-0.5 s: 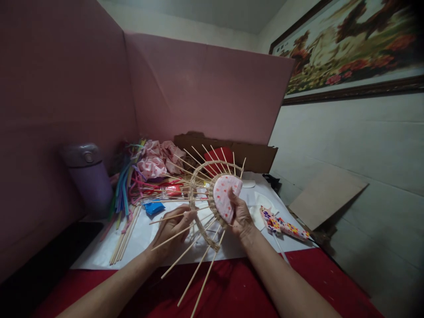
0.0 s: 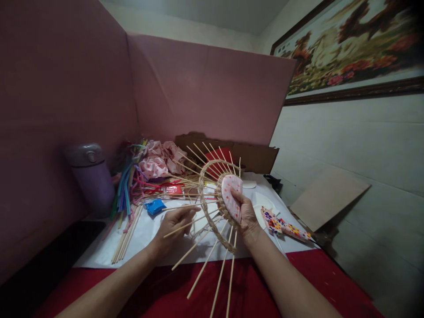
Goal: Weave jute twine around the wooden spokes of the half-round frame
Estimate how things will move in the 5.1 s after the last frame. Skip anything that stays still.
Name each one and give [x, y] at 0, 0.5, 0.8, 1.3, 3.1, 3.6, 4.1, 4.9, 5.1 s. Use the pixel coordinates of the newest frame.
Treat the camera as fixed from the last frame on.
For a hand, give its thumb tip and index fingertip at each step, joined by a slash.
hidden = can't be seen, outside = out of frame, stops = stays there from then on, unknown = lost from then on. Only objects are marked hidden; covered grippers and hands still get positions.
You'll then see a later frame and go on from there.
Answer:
half-round spoked frame with pink base: [222, 197] [216, 202] [217, 203] [218, 204] [209, 201] [214, 198] [214, 200] [213, 201] [211, 202]
jute twine strand: [193, 226] [179, 220] [174, 220] [174, 220] hidden [180, 222] [182, 225] [182, 228] [181, 229]
left hand: [195, 211]/[200, 212] [175, 195]/[175, 193] [167, 191]/[165, 191] [164, 188]/[163, 191] unknown
right hand: [228, 192]/[224, 187] [222, 195]/[218, 189] [222, 195]/[218, 191] [224, 197]/[218, 195] [219, 193]/[210, 192] [226, 189]/[219, 186] [224, 190]/[218, 187] [223, 191]/[213, 190] [221, 192]/[210, 192]

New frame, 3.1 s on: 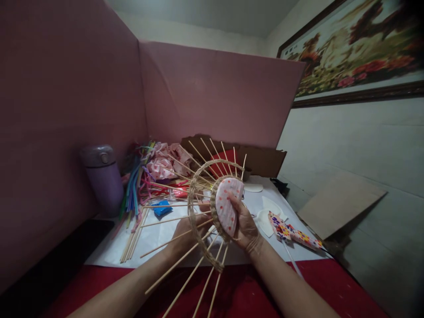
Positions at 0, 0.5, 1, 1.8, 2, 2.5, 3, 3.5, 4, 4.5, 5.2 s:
half-round spoked frame with pink base: [216, 204] [221, 201] [221, 202] [220, 204] [218, 204] [217, 206] [211, 214] [212, 212] [214, 211] [212, 211] [215, 208]
jute twine strand: hidden [187, 224] [190, 227] [190, 230] [188, 231] [186, 231] [182, 233] [181, 232] [181, 231] [181, 230] [186, 229]
right hand: [226, 195]/[218, 195] [233, 192]/[226, 188] [232, 193]/[225, 189] [230, 193]/[220, 192] [228, 195]/[217, 195] [227, 196]/[217, 197] [219, 201]/[206, 205] [221, 200]/[206, 203] [221, 200]/[207, 201] [222, 199]/[210, 199] [225, 197]/[216, 196]

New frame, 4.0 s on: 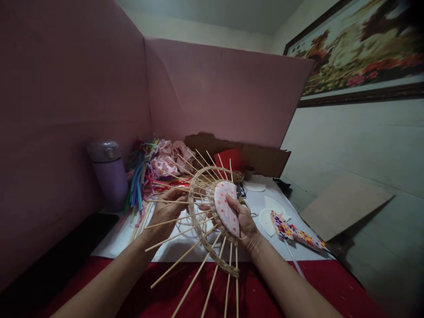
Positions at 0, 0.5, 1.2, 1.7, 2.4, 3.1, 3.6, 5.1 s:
jute twine strand: [184, 226] [184, 225] [189, 224] [191, 224] [193, 227] [193, 228] [192, 228] [188, 226]
left hand: [193, 197]/[194, 192] [196, 199]/[196, 193] [194, 202]/[193, 206] [197, 203]/[196, 206] [199, 210]/[196, 216] [195, 206]/[194, 202] [194, 204]/[194, 203] [195, 198]/[193, 202]
right hand: [224, 198]/[210, 198] [224, 197]/[213, 196] [227, 194]/[218, 193] [228, 195]/[219, 194] [229, 194]/[223, 190] [229, 195]/[222, 191] [227, 197]/[219, 194] unknown

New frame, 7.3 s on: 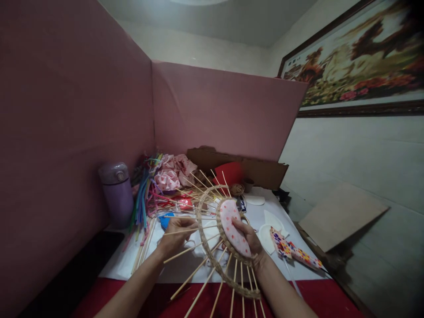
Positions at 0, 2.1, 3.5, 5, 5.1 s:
half-round spoked frame with pink base: [224, 231] [224, 214] [209, 213] [203, 223] [203, 223]
jute twine strand: [199, 247] [185, 229] [221, 225] [218, 227] [218, 228]
left hand: [202, 225]/[197, 233] [218, 237]/[218, 237] [199, 198]/[202, 196] [195, 206]/[200, 205] [195, 206]/[200, 205]
right hand: [229, 220]/[221, 223] [236, 205]/[226, 203] [221, 222]/[218, 219] [234, 218]/[234, 213] [234, 218]/[235, 214]

